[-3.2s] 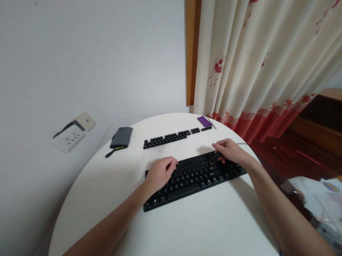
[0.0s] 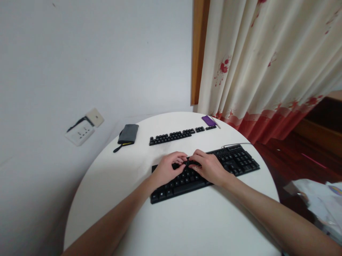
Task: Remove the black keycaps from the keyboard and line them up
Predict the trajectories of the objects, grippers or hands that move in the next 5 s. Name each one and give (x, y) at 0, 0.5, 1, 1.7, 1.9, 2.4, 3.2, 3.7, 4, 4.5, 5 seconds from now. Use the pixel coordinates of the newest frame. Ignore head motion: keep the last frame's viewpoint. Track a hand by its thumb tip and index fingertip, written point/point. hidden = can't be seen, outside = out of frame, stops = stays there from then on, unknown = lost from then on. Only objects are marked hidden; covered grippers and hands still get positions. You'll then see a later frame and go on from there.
black keyboard: (205, 174) (205, 174) (205, 174) (205, 174) (205, 174) (205, 174) (202, 170) (191, 175) (190, 175) (186, 176) (186, 177)
wire keycap puller: (196, 161) (208, 143) hidden hidden hidden hidden (233, 129) (219, 132) (217, 133) (218, 133) (211, 151)
wide black keycap: (186, 161) (200, 141) (196, 136) (194, 135) stops
left hand: (184, 165)/(187, 157) (182, 158)/(185, 154) (182, 160)/(186, 158) (181, 161)/(187, 160) (182, 162)/(187, 160) (182, 162)/(187, 160) (192, 190)/(193, 158) (174, 196)/(182, 157) (190, 196)/(194, 160) (186, 197)/(193, 162) (192, 173)/(195, 165)
right hand: (191, 166)/(189, 162) (201, 143)/(203, 143) (197, 138)/(200, 139) (197, 137)/(198, 136) (196, 136)/(198, 136) (196, 136)/(197, 136) (242, 118)/(230, 124) (223, 122)/(215, 132) (219, 124)/(212, 133) (219, 125)/(214, 133) (204, 152)/(209, 159)

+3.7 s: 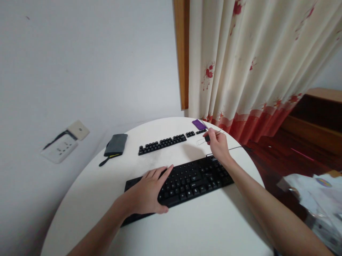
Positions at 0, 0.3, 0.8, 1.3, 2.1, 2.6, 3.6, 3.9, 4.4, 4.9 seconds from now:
wire keycap puller: (207, 137) (205, 138) (206, 139) (200, 158) (201, 159) (186, 163) (191, 157) (183, 167) (189, 160) (189, 161)
small black keycap: hidden hidden hidden hidden (201, 173) (177, 167) (174, 167) (174, 166) (153, 153) (156, 156)
left hand: (165, 209)/(172, 165) (182, 207)/(184, 168) (178, 209)/(183, 170) (182, 182)/(185, 173) (181, 182)/(185, 174) (180, 177)/(179, 167) (173, 169)/(175, 166) (172, 166)/(173, 168) (148, 156)/(153, 152) (153, 162)/(158, 155)
right hand: (210, 128)/(204, 137) (206, 130)/(201, 138) (206, 131)/(202, 138) (194, 159)/(199, 165) (192, 160)/(198, 166) (182, 158)/(187, 166) (188, 149)/(186, 160) (178, 170)/(172, 167) (185, 161)/(183, 163) (184, 162)/(183, 165)

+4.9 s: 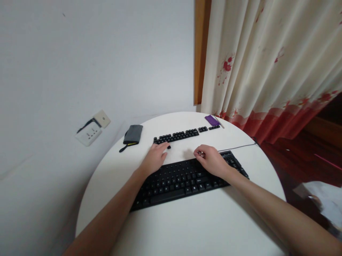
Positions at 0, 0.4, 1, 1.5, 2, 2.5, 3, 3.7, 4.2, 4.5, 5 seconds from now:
wire keycap puller: (201, 154) (201, 154) (200, 158) (211, 140) hidden hidden hidden hidden (226, 143) (219, 154) (217, 155)
small black keycap: (169, 147) (170, 150) (187, 155) (202, 139) (203, 134) stops
left hand: (166, 152)/(170, 146) (171, 152)/(172, 150) (187, 157)/(187, 154) (185, 156)/(186, 155) (185, 159)/(187, 157) stops
right hand: (197, 155)/(195, 158) (196, 155)/(194, 158) (190, 160)/(188, 155) (202, 141)/(204, 139) (204, 136)/(206, 136) (205, 136)/(207, 135) (204, 135)/(206, 134) (204, 134)/(206, 133) (225, 130)/(220, 140) (213, 146)/(218, 157) (211, 150)/(215, 160)

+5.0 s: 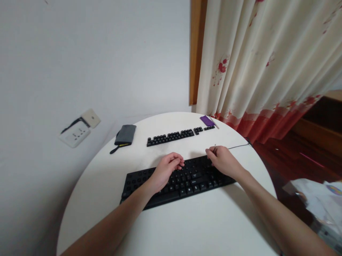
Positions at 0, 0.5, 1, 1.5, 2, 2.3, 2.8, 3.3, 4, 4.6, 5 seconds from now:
wire keycap puller: (213, 156) (209, 155) (206, 159) (207, 156) (203, 163) (203, 164) (214, 135) hidden hidden hidden hidden
small black keycap: hidden (200, 162) (201, 160) (192, 163) (189, 166) (190, 168) (207, 136) (202, 134) (201, 132) stops
left hand: (182, 160)/(183, 161) (186, 163)/(186, 159) (184, 162)/(186, 164) (193, 173)/(190, 164) (190, 169)/(189, 166) (190, 170)/(190, 167) (185, 162)/(189, 166) (187, 164)/(190, 169) stops
right hand: (206, 151)/(210, 161) (207, 143)/(206, 155) (202, 162)/(201, 161) (196, 159)/(196, 160) (193, 166)/(189, 166) (191, 170)/(189, 167) (207, 138)/(207, 137) (204, 135)/(205, 135) stops

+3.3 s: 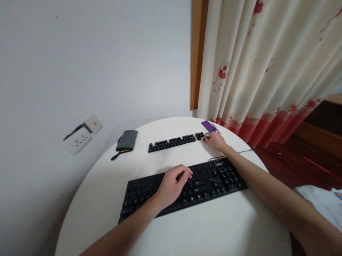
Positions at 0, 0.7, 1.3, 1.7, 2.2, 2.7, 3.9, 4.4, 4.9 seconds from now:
wire keycap puller: hidden hidden hidden hidden hidden (225, 152) (223, 164) stops
right hand: (206, 140)/(207, 140) (206, 140)/(207, 140) (205, 139)/(206, 140) (204, 140)/(206, 140) (206, 134)/(208, 136) (223, 141)/(219, 149) (220, 154)/(218, 164) stops

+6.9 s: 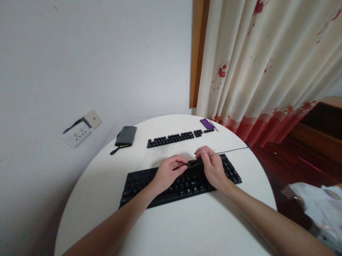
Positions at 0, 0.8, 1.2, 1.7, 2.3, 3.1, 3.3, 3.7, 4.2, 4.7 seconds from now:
wire keycap puller: (199, 160) (195, 164) (209, 148) hidden hidden hidden hidden hidden (229, 129) (228, 159)
small black keycap: (188, 164) (186, 163) (197, 147) (204, 135) stops
left hand: (188, 167)/(187, 165) (185, 164)/(184, 161) (178, 155)/(182, 158) (178, 155)/(182, 162) (179, 156)/(183, 163) stops
right hand: (202, 150)/(197, 159) (189, 166)/(186, 163) (198, 150)/(198, 147) (206, 137)/(206, 136) (206, 138)/(206, 138) (204, 136)/(205, 136) (204, 136)/(205, 136) (204, 136)/(205, 136) (231, 120)/(223, 124) (224, 151)/(222, 159)

